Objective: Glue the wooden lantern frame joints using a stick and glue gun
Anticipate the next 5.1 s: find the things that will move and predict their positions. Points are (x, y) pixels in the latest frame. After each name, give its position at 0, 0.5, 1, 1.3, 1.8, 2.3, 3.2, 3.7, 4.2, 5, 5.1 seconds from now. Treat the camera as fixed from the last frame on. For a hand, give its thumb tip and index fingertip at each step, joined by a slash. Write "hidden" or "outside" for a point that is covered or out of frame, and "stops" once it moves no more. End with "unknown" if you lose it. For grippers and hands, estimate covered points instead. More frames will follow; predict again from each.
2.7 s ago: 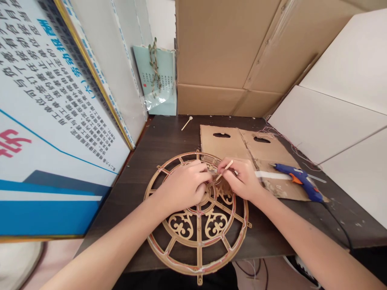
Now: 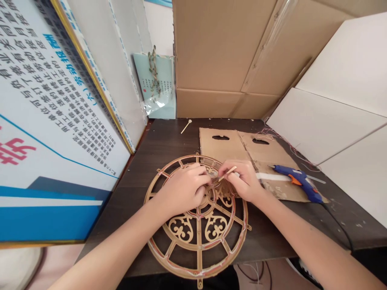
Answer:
short wooden stick: (227, 173) (227, 175) (226, 176) (224, 175) (224, 176) (226, 176) (226, 175) (225, 177) (231, 170) (237, 169) (237, 169)
right hand: (227, 174)/(222, 181) (227, 175)/(221, 181) (225, 176)/(218, 183) (224, 175)/(219, 182) (224, 177)/(218, 184) (226, 174)/(221, 183) (224, 173)/(220, 182) (224, 176)/(219, 183) (230, 168)/(225, 177) (234, 164)/(234, 176) (234, 165)/(233, 176)

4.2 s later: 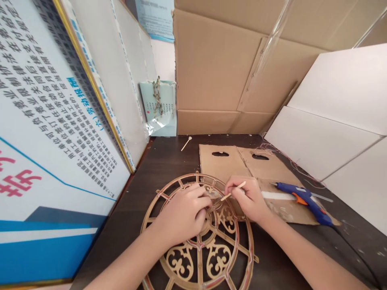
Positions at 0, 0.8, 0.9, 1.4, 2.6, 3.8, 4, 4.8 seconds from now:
right hand: (232, 188)/(227, 198) (236, 184)/(237, 197) stops

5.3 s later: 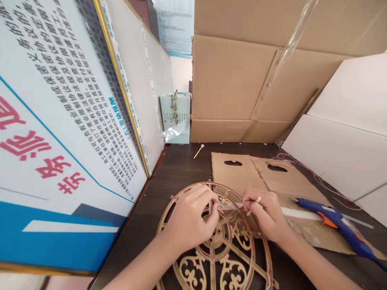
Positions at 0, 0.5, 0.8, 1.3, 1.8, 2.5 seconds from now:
left hand: (212, 203)/(217, 209) (209, 203)/(213, 212) (190, 237)/(196, 250) (177, 247)/(185, 254) (142, 263)/(154, 256) (145, 280)/(155, 258)
right hand: (250, 200)/(251, 215) (249, 201)/(250, 216) (246, 201)/(248, 217) (245, 202)/(246, 218) (243, 202)/(244, 217) (240, 202)/(243, 218)

